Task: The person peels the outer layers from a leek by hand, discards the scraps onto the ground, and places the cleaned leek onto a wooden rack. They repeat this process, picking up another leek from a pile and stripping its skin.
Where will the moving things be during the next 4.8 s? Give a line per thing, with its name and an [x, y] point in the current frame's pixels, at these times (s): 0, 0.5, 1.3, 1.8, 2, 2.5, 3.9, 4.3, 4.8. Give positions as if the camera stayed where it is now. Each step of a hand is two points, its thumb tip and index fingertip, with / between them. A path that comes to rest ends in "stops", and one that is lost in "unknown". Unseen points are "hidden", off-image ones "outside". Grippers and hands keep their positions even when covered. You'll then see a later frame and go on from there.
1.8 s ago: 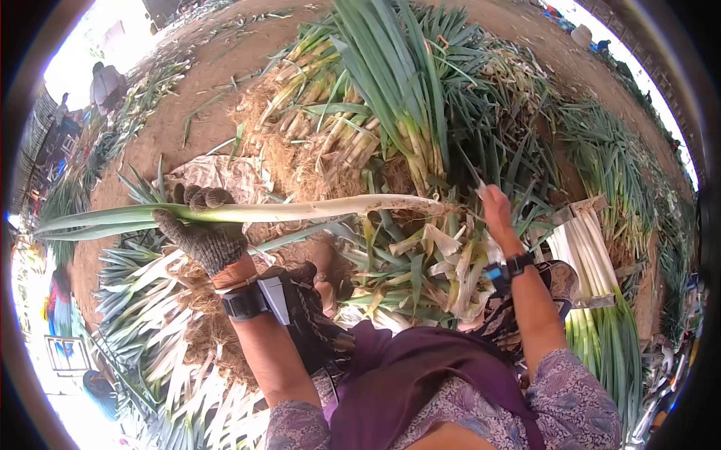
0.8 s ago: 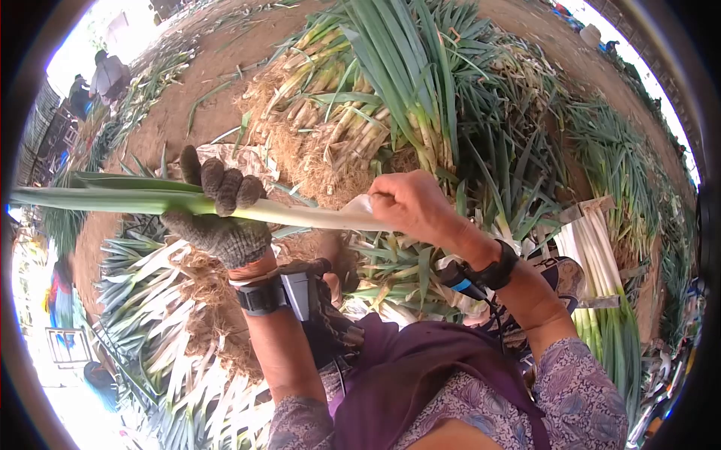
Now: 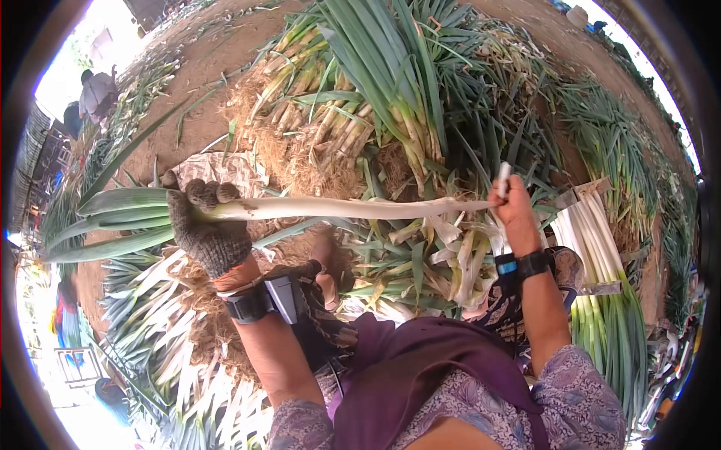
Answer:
leek with long white stalk: [254, 209] [242, 215] [281, 218] [241, 217] [243, 212] [235, 203] [269, 184] [275, 187] [277, 190]
left hand: [171, 190]/[174, 174] [166, 205]/[169, 166] [189, 207]/[205, 153] [161, 199]/[172, 198] [172, 195]/[180, 197] [204, 171]/[212, 170] [193, 186]/[203, 184] [204, 181]/[213, 178] [210, 183]/[220, 180]
right hand: [507, 173]/[500, 178] [377, 233]/[377, 223] [399, 212]/[390, 221] [499, 200]/[490, 204] [461, 175]/[462, 169] [378, 254]/[402, 238] [471, 182]/[500, 142] [444, 193]/[443, 181] [449, 199]/[454, 197]

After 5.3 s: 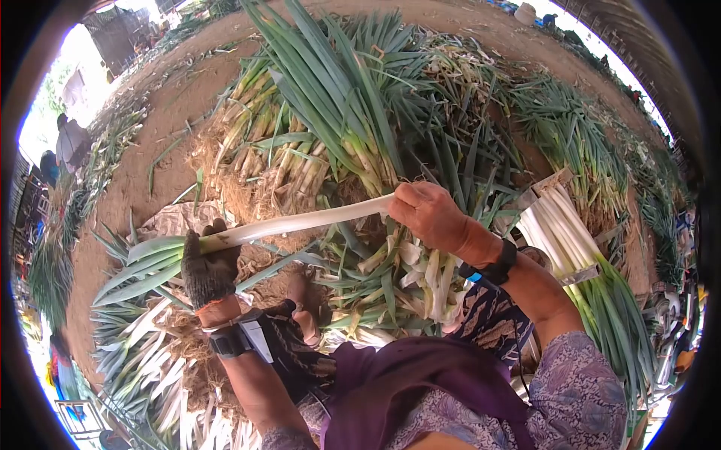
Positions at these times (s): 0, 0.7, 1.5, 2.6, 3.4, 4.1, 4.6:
leek with long white stalk: [242, 234] [221, 227] [234, 235] [298, 252] [292, 253] [264, 249] [254, 244]
left hand: [190, 234]/[204, 229] [168, 244]/[182, 227] [202, 228]/[216, 195] [275, 229]/[261, 205] [267, 221]/[262, 205] [243, 215]/[228, 208] [229, 207]/[214, 211]
right hand: [399, 215]/[400, 212] [433, 231]/[433, 216] [237, 238]/[233, 224] [325, 250]/[326, 236] [303, 248]/[299, 233] [487, 189]/[481, 186] [320, 274]/[320, 250]

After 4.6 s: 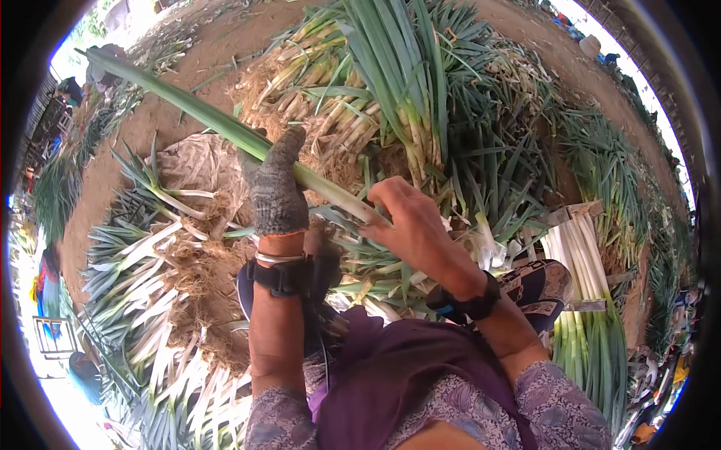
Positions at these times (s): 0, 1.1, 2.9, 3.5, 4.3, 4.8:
leek with long white stalk: [306, 177] [310, 178] [309, 206] [257, 185] [259, 198] [260, 200]
left hand: [291, 130]/[269, 132] [293, 136]/[290, 135] [193, 156]/[199, 161] [182, 159]/[194, 143] [159, 180]/[174, 163] [155, 182]/[171, 162]
right hand: [367, 227]/[378, 201] [450, 235]/[452, 214] [419, 237]/[428, 231] [405, 243]/[410, 239] [474, 196]/[474, 199] [429, 252]/[428, 230]

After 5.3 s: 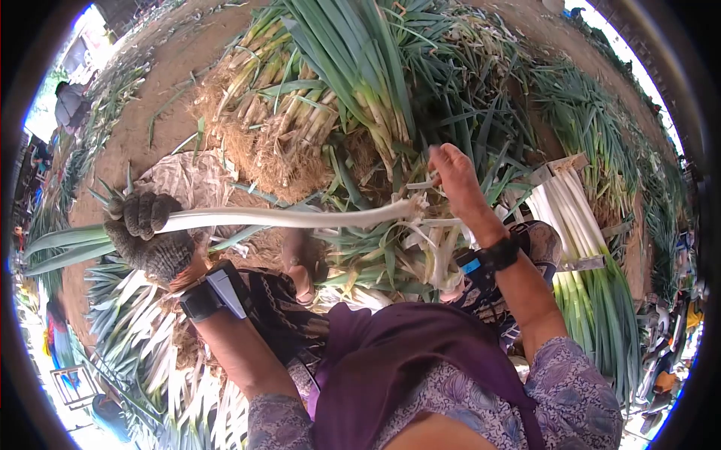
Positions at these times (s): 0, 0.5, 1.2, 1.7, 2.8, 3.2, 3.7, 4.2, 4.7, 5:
leek with long white stalk: [197, 218] [205, 213] [204, 210] [214, 207] [217, 201] [212, 205] [219, 208] [192, 213] [174, 238] [138, 368]
left hand: [107, 228]/[115, 210] [113, 214]/[124, 202] [130, 199]/[142, 190] [145, 197]/[159, 192] [147, 204]/[158, 211] [147, 206]/[156, 212] [148, 206]/[158, 211] [141, 201]/[151, 201] [125, 223]/[133, 228] [156, 359]/[157, 362]
right hand: [423, 159]/[429, 161] [392, 224]/[393, 209] [397, 210]/[400, 206] [384, 194]/[389, 177] [411, 162]/[407, 128] [405, 157]/[392, 143] [445, 157]/[443, 141] [399, 197]/[399, 173] [432, 196]/[430, 199] [488, 161]/[481, 150]

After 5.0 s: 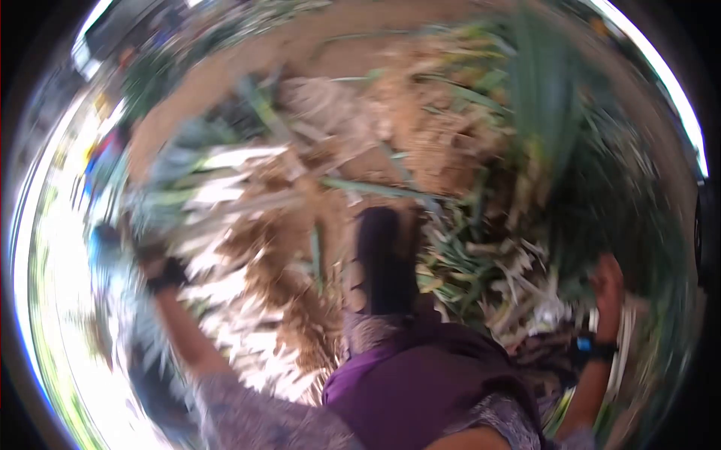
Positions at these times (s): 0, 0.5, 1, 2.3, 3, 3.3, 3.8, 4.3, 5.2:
leek with broad green leaves: hidden hidden [534, 152] [556, 147] [512, 136] [507, 134] [500, 146] [364, 105] [547, 177]
left hand: [223, 229]/[221, 233] [284, 139]/[278, 133] [540, 169]/[535, 159] [571, 148]/[564, 134] [501, 117]/[510, 132] [495, 113]/[511, 135] [486, 120]/[497, 136] [334, 91]/[342, 95] [560, 161]/[554, 156]
right hand: [600, 262]/[599, 251] [536, 286]/[536, 266] [568, 286]/[567, 271] [555, 200]/[579, 185] [556, 184]/[561, 169] [557, 184]/[560, 171] [583, 169]/[583, 167] [625, 246]/[623, 246] [550, 198]/[547, 175]

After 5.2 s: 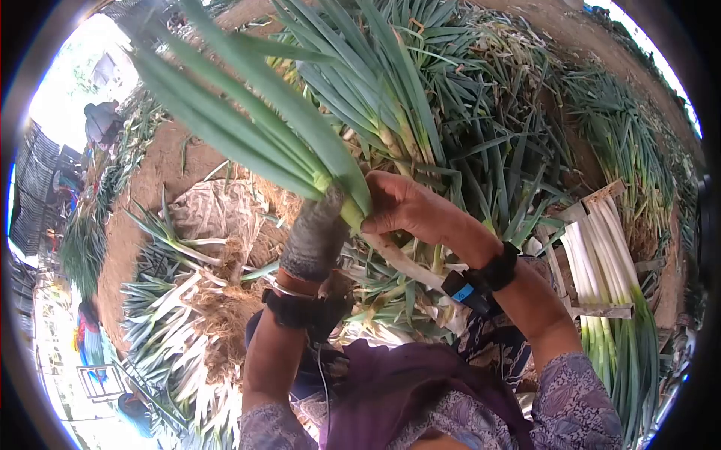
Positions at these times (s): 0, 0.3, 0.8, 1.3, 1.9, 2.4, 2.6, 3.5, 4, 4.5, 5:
leek with broad green leaves: [347, 208] [348, 221] [265, 213] [285, 220] [307, 221] [320, 218] [318, 214] [215, 239] [265, 221] [248, 229] [217, 235]
left hand: [338, 188]/[353, 165] [341, 194]/[345, 179] [239, 198]/[244, 182] [260, 217]/[256, 176] [304, 206]/[306, 206] [317, 211]/[314, 198] [304, 202]/[296, 185] [180, 237]/[185, 238] [239, 211]/[246, 211] [204, 225]/[209, 226] [209, 235]/[208, 229]
right hand: [364, 229]/[350, 202] [358, 238]/[343, 211] [493, 169]/[498, 158] [374, 232]/[367, 217] [373, 238]/[389, 236] [388, 230]/[397, 232] [399, 201]/[400, 213] [440, 184]/[443, 158] [383, 202]/[385, 198] [491, 141]/[490, 148] [491, 164]/[489, 150]

